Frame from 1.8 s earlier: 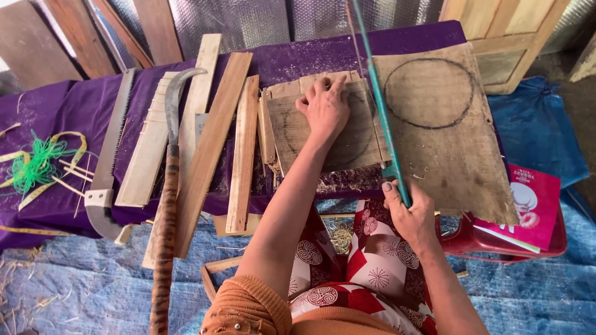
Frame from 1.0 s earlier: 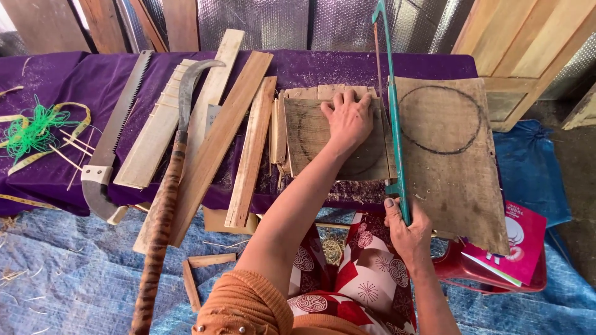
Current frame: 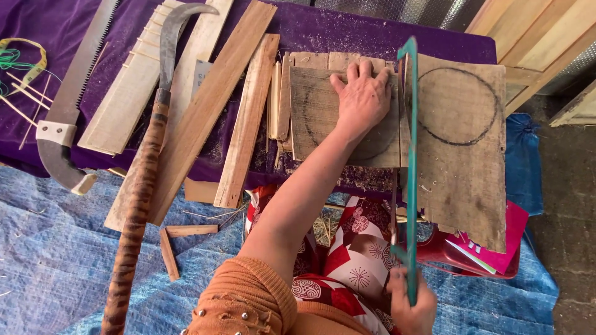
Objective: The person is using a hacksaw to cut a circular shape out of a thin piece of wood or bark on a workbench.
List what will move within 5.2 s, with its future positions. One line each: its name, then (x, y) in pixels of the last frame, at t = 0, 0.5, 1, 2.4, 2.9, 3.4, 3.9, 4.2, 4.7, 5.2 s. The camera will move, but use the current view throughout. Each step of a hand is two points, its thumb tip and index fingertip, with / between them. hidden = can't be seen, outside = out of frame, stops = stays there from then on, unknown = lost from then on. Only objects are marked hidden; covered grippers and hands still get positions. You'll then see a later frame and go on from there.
teal hacksaw: (411, 167) (410, 107) (413, 141) (409, 118) (413, 127) (408, 153) (411, 159) (414, 91) (409, 169) (411, 108)
right hand: (399, 275)/(394, 272) (390, 216)/(388, 216) (395, 247)/(391, 252) (387, 227)/(385, 231) (393, 235)/(389, 240) (387, 262)/(386, 265) (393, 272)/(393, 271) (394, 185)/(394, 194) (387, 275)/(390, 282) (384, 211)/(387, 219)

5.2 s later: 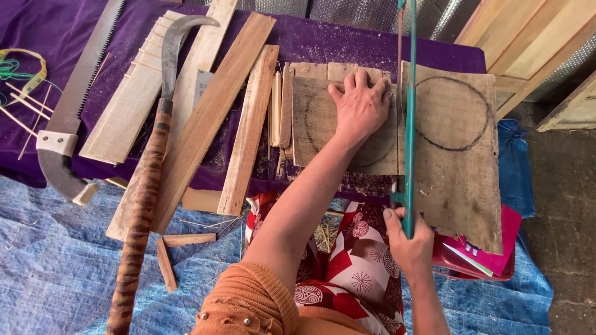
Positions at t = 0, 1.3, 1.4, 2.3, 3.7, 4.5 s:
teal hacksaw: (410, 114) (411, 179) (410, 176) (411, 176) (411, 126) (408, 113)
right hand: (386, 215)/(389, 223) (391, 284)/(392, 290) (391, 279)/(393, 287) (391, 282)/(394, 287) (388, 228)/(390, 230) (387, 207)/(393, 215)

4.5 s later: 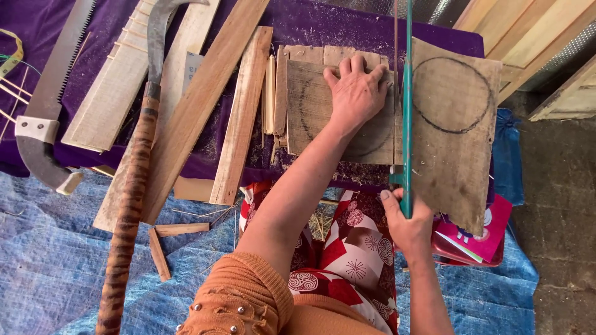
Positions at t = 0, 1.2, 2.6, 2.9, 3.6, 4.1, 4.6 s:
teal hacksaw: (407, 100) (407, 159) (397, 97) (396, 99) (396, 105) (389, 128) (401, 159)
small square wood sheet with drawn circle: (342, 113) (343, 114) (339, 128) (337, 130) (335, 136) (339, 133) (337, 128)
left hand: (388, 79)/(381, 71) (387, 82)/(382, 70) (391, 186)/(384, 179) (430, 210)/(418, 207) (351, 93)/(359, 79) (382, 96)/(377, 90) (382, 93)/(377, 80)
right hand: (384, 196)/(389, 204) (385, 268)/(389, 274) (393, 191)/(399, 203) (396, 192)/(401, 205) (390, 201)/(395, 217) (373, 240)/(377, 239) (389, 268)/(391, 277)

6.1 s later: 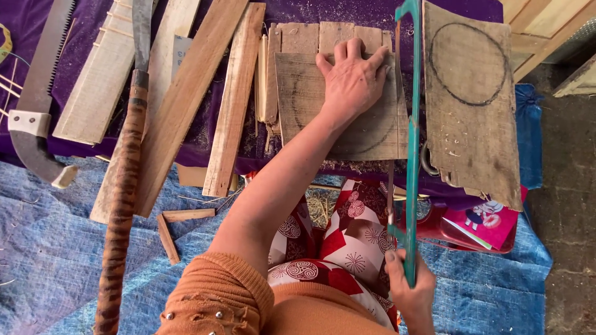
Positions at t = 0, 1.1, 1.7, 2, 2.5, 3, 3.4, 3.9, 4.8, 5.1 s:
teal hacksaw: (413, 138) (419, 109) (417, 149) (416, 105) (415, 151) (413, 98) (415, 151) (410, 94) (416, 99) (416, 147)
right hand: (389, 259)/(387, 262) (395, 206)/(393, 213) (389, 264)/(390, 267) (393, 205)/(393, 207) (388, 268)/(388, 270) (387, 198)/(390, 202) (389, 268)/(391, 269) (384, 194)/(389, 203) (388, 205)/(386, 210) (387, 261)/(386, 268)

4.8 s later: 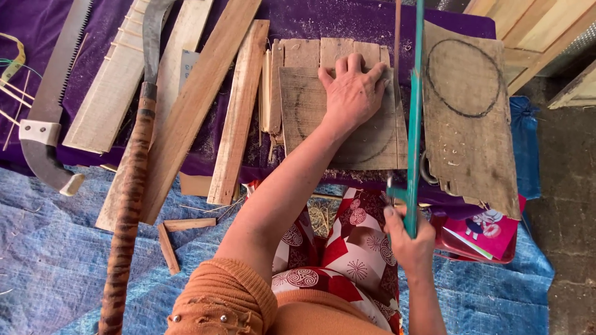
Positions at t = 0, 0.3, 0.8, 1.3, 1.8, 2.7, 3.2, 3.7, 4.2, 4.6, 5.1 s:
teal hacksaw: (414, 110) (416, 156) (415, 102) (415, 140) (411, 128) (412, 147) (409, 96) (408, 157) (404, 96) (400, 94) (399, 122)
right hand: (389, 213)/(388, 218) (389, 269)/(388, 276) (390, 204)/(389, 209) (397, 258)/(395, 261) (389, 246)/(389, 251) (389, 261)/(389, 270) (390, 189)/(393, 200) (385, 264)/(388, 273) (383, 203)/(387, 211) (382, 205)/(386, 213) (382, 235)/(383, 242)

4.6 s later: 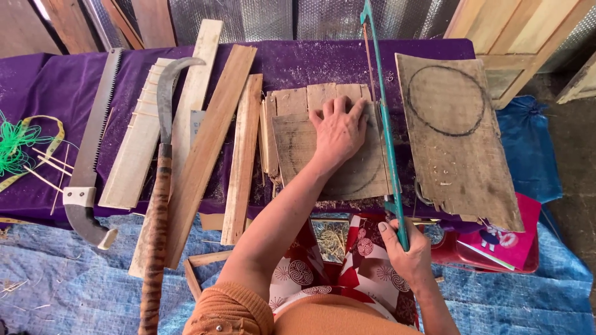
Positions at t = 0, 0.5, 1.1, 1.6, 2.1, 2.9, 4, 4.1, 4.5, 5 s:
teal hacksaw: (385, 123) (389, 147) (386, 140) (381, 138) (382, 128) (392, 180) (388, 113) (388, 114) (404, 188) (391, 119)
right hand: (383, 228)/(388, 235) (387, 257)/(390, 263) (381, 225)/(387, 235) (380, 225)/(386, 233) (380, 220)/(386, 230) (391, 287)/(394, 295) (386, 210)/(389, 219) (383, 216)/(388, 226) (398, 290)/(401, 299) (385, 225)/(387, 232)

